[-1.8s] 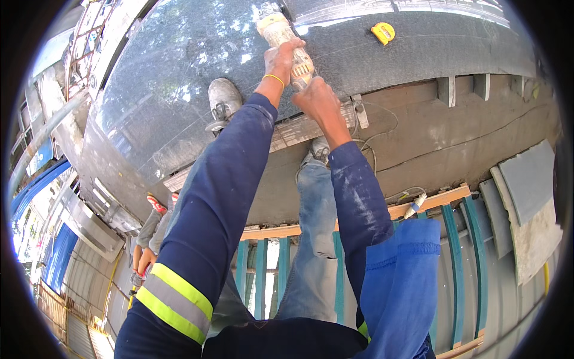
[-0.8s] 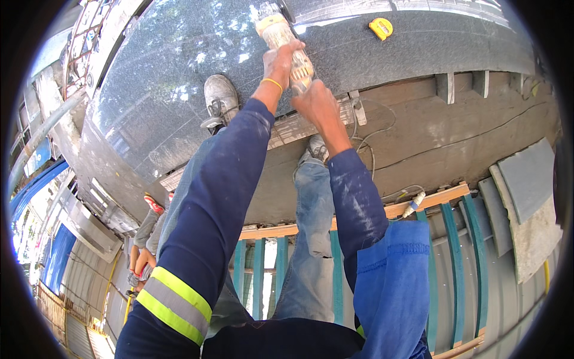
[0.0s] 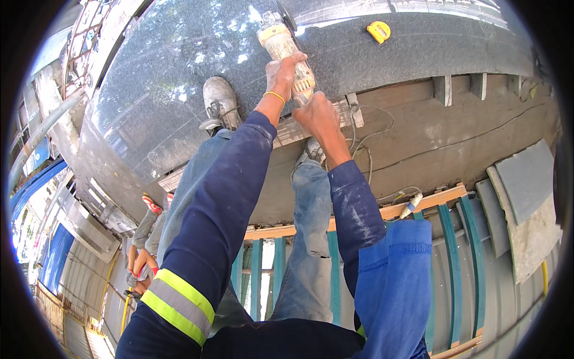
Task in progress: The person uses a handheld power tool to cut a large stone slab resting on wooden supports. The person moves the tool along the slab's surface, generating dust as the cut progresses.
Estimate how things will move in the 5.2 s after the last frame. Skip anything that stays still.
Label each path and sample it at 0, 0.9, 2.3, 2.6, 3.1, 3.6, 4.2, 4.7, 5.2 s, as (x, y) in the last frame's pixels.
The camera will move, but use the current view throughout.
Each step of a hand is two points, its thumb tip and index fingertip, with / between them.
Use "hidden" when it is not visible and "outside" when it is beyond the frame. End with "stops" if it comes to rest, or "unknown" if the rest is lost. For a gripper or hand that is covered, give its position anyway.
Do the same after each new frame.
dusty yellow angle grinder: (287, 55) (280, 46) (279, 41) (287, 55) (284, 49) (283, 47) (284, 50) (287, 57) (290, 60)
left hand: (303, 56)/(300, 57) (296, 44)/(292, 46) (296, 40)/(291, 42) (304, 57)/(300, 59) (301, 51)/(299, 52) (299, 45)/(297, 47) (300, 49)/(296, 51) (303, 58)/(299, 59) (307, 63)/(304, 63)
right hand: (301, 107)/(312, 104) (297, 97)/(306, 94) (293, 92)/(305, 88) (302, 109)/(314, 105) (299, 102)/(311, 99) (299, 98)/(309, 95) (300, 101)/(311, 96) (303, 112)/(313, 107) (304, 114)/(315, 110)

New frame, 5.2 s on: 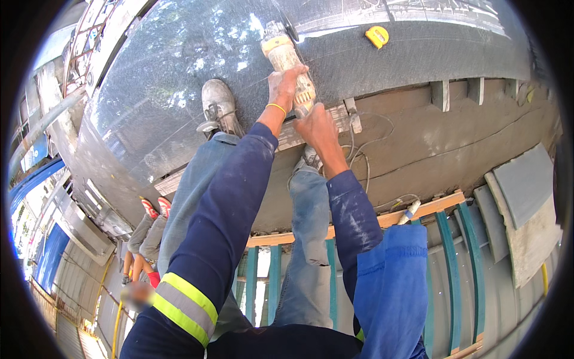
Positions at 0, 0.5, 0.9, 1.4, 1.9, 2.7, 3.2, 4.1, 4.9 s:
dusty yellow angle grinder: (288, 65) (282, 52) (283, 57) (289, 64) (284, 58) (288, 65) (282, 57) (290, 69) (289, 64)
left hand: (305, 68)/(302, 68) (299, 53)/(297, 54) (300, 60)/(297, 61) (306, 68)/(302, 68) (301, 60)/(297, 61) (306, 69)/(302, 69) (299, 55)/(295, 57) (308, 69)/(303, 70) (305, 65)/(302, 65)
right hand: (301, 119)/(313, 115) (293, 104)/(306, 100) (297, 113)/(309, 108) (303, 119)/(313, 115) (299, 111)/(309, 107) (303, 119)/(314, 116) (296, 108)/(308, 104) (304, 123)/(315, 119) (304, 119)/(315, 115)

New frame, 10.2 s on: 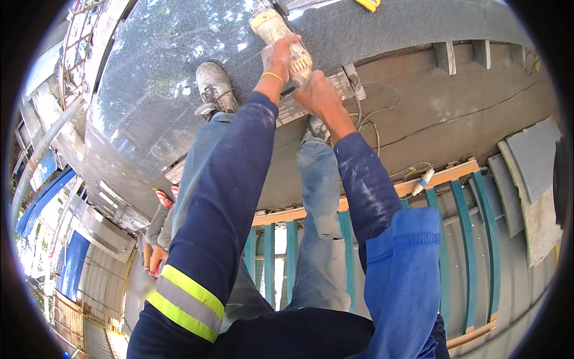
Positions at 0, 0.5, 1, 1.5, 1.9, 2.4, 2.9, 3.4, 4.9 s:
dusty yellow angle grinder: (281, 39) (283, 49) (283, 50) (281, 46) (283, 45) (287, 55) (286, 52) (284, 44) (290, 60)
left hand: (297, 37)/(293, 39) (300, 47)/(296, 49) (300, 49)/(295, 50) (300, 44)/(296, 47) (301, 43)/(295, 46) (304, 54)/(299, 55) (303, 52)/(298, 53) (300, 42)/(295, 45) (306, 60)/(302, 61)
right hand: (305, 89)/(313, 85) (306, 101)/(315, 96) (305, 103)/(314, 99) (305, 98)/(313, 92) (307, 97)/(313, 93) (311, 108)/(318, 104) (309, 105)/(315, 103) (306, 94)/(312, 92) (310, 114)/(317, 109)

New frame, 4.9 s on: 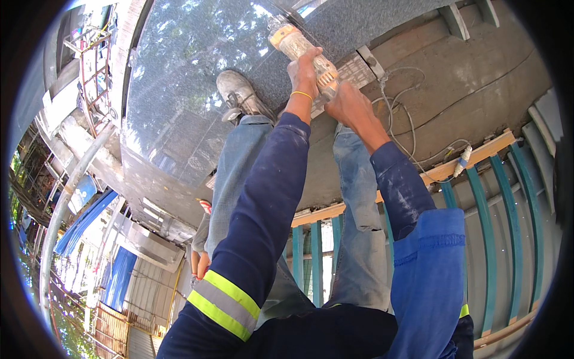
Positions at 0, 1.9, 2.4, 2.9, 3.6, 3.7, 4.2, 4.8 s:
dusty yellow angle grinder: (301, 52) (313, 60) (311, 54) (303, 47) (305, 51) (312, 57) (305, 49) (306, 50)
left hand: (317, 49)/(314, 51) (329, 57)/(326, 59) (327, 53)/(324, 56) (321, 46)/(317, 49) (323, 50)/(320, 51) (329, 56)/(324, 58) (322, 48)/(319, 50) (322, 48)/(320, 51)
right hand: (334, 101)/(339, 96) (345, 107)/(352, 103) (343, 104)/(350, 98) (334, 97)/(345, 90) (336, 101)/(347, 95) (342, 107)/(351, 101) (336, 99)/(346, 93) (338, 100)/(346, 93)

